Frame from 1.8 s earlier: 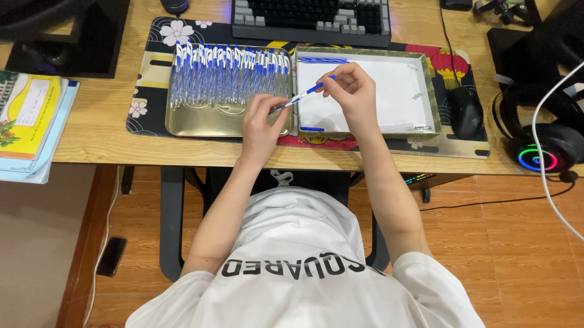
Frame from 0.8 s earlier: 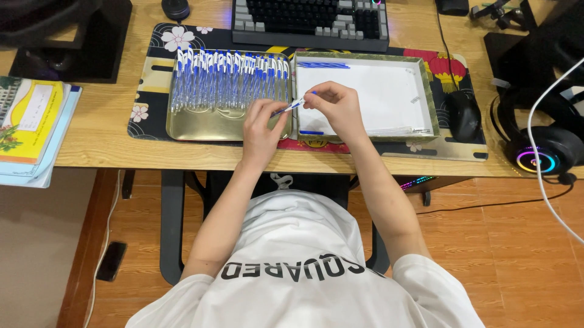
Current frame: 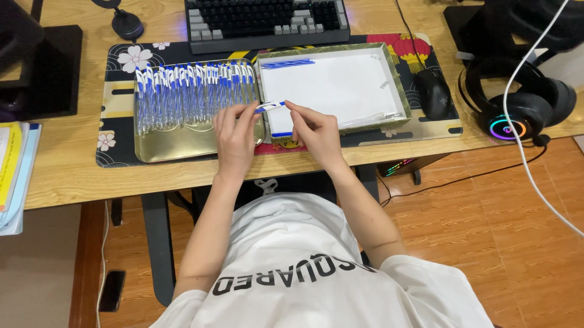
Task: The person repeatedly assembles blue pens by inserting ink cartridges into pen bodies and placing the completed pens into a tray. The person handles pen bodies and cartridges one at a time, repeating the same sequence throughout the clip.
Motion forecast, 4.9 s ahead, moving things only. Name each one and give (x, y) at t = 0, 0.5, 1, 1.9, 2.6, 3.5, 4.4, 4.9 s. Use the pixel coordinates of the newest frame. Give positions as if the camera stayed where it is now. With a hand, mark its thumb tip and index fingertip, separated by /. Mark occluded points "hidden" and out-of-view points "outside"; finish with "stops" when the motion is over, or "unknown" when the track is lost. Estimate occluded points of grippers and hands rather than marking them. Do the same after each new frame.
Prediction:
clear pen body with white clip: (259, 109) (262, 114) (269, 115) (266, 117) (271, 116) (189, 74) hidden hidden
left hand: (258, 114)/(258, 104) (267, 116)/(259, 95) (273, 118)/(270, 110) (274, 119)/(260, 93) (275, 119)/(272, 113) (194, 81)/(188, 68) (241, 82)/(241, 90) (266, 108)/(267, 102)
right hand: (294, 114)/(285, 104) (298, 119)/(291, 107) (309, 131)/(299, 128) (304, 136)/(297, 111) (279, 152)/(274, 148) (273, 151)/(268, 150) (274, 148)/(269, 149) (312, 130)/(308, 119)

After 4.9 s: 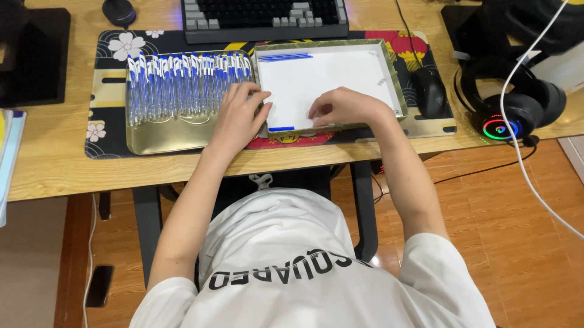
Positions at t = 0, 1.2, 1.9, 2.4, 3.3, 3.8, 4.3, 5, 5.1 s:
clear pen body with white clip: hidden (364, 120) (317, 77) (251, 95) (263, 116) (266, 115) (272, 124) (275, 122) (276, 121)
small metal pen spring: hidden hidden hidden hidden hidden hidden (305, 101) (293, 111) (291, 111)
left hand: (268, 105)/(269, 98) (290, 137)/(287, 133) (302, 96)/(298, 69) (237, 86)/(238, 78) (272, 107)/(275, 95) (270, 119)/(275, 102) (287, 122)/(289, 109) stops
right hand: (314, 128)/(310, 116) (349, 124)/(347, 118) (327, 75)/(324, 73) (389, 84)/(395, 84) (380, 65)/(383, 64) (384, 51)/(383, 55) (308, 101)/(308, 95) (296, 113)/(295, 107) (296, 114)/(295, 108)

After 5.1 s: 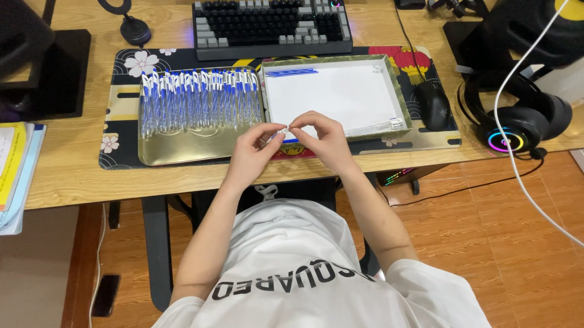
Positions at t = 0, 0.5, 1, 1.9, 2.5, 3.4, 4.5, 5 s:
clear pen body with white clip: (273, 138) (274, 136) (265, 135) (258, 139) (255, 133) (266, 135) (263, 134) (261, 133)
thin blue ink cartridge: hidden hidden hidden (291, 62) (303, 95) (301, 98) hidden hidden
left hand: (283, 138)/(286, 128) (285, 139)/(286, 129) (279, 135)/(279, 126) (271, 133)/(274, 129) (270, 125)/(268, 117) (282, 131)/(282, 123) (277, 129)/(282, 123) (276, 129)/(279, 122)
right hand: (292, 131)/(291, 126) (293, 131)/(291, 127) (297, 86)/(295, 85) (306, 71)/(306, 69) (302, 97)/(295, 91) (301, 99)/(299, 87) (283, 137)/(284, 133) (284, 137)/(283, 134)

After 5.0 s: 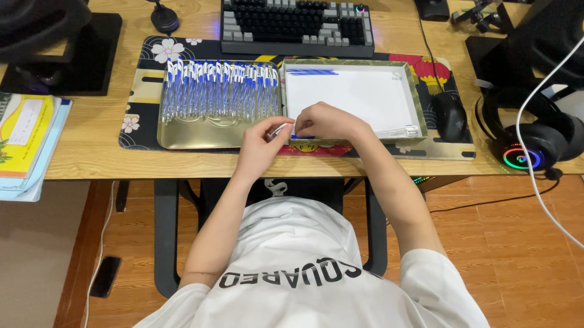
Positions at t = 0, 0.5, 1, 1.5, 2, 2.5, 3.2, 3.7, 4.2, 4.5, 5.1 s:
clear pen body with white clip: (276, 131) (275, 131) (277, 133) (275, 132) (275, 133) (279, 133) (283, 117) (289, 117) (289, 120) (290, 118) (296, 119)
blue pen push button: (302, 137) (298, 124) (300, 114) (297, 117) (292, 120) hidden hidden hidden hidden hidden hidden
left hand: (291, 128)/(295, 122) (291, 129)/(295, 123) (294, 128)/(295, 121) (292, 126)/(291, 121) (291, 127)/(290, 121) (295, 131)/(287, 121) (290, 120)/(289, 105) (295, 122)/(292, 115) (297, 122)/(293, 100) (299, 122)/(296, 94) (300, 122)/(297, 115)
right hand: (297, 137)/(296, 134) (302, 127)/(296, 122) (302, 113)/(299, 109) (300, 118)/(295, 110) (297, 117)/(302, 113) (291, 127)/(296, 123) (315, 129)/(309, 114) (336, 136)/(332, 116) (317, 144)/(321, 117) (321, 140)/(319, 120) (287, 156)/(292, 177)

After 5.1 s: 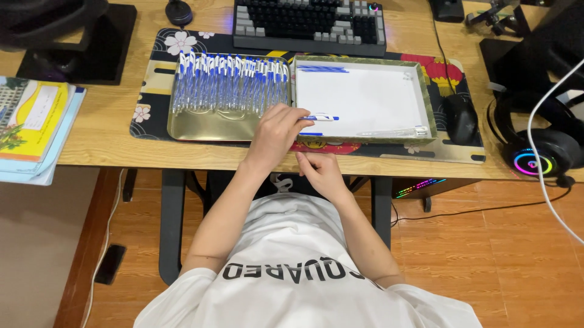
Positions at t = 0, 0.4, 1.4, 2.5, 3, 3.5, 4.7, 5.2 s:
clear pen body with white clip: (308, 118) (208, 69) hidden hidden hidden hidden hidden hidden
clear pen body with white clip: hidden hidden hidden (393, 133) (336, 110) (281, 106) (297, 134) (292, 133)
small metal pen spring: hidden hidden hidden hidden hidden hidden (338, 106) (317, 121)
left hand: (312, 122)/(309, 115) (212, 77)/(208, 65) (292, 127)/(295, 123) (292, 126)/(296, 123) (326, 124)/(332, 106) (279, 114)/(276, 105) (309, 139)/(308, 127) (303, 135)/(303, 123)
right hand: (297, 156)/(301, 177) (296, 155)/(298, 175) (364, 128)/(361, 123) (375, 130)/(373, 125) (357, 97)/(356, 93) (415, 78)/(417, 86) (342, 105)/(341, 97) (320, 119)/(320, 114)

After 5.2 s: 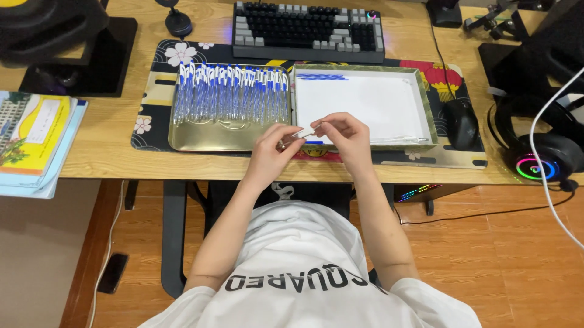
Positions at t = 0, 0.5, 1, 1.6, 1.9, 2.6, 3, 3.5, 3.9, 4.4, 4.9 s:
clear pen body with white clip: (291, 139) (291, 137) (288, 137) (288, 127) (286, 125) (287, 125) (286, 126) (281, 122) stops
thin blue ink cartridge: hidden hidden hidden hidden hidden hidden (336, 66) (334, 87) (348, 86) (327, 99) (318, 107)
left hand: (303, 141)/(303, 130) (301, 141)/(302, 129) (300, 138)/(301, 127) (294, 129)/(296, 121) (291, 130)/(292, 119) (292, 130)/(291, 119) (291, 131)/(290, 119) (288, 128)/(286, 113) (289, 125)/(283, 107) (289, 127)/(277, 105) (289, 125)/(278, 105)
right hand: (319, 126)/(319, 120) (316, 128)/(316, 124) (312, 132)/(312, 126) (322, 89)/(322, 86) (326, 79)/(327, 81) (326, 75)/(325, 77) (335, 65)/(337, 54) (336, 82)/(329, 74) (343, 90)/(336, 86) (321, 104)/(320, 98) (311, 111)/(310, 106)

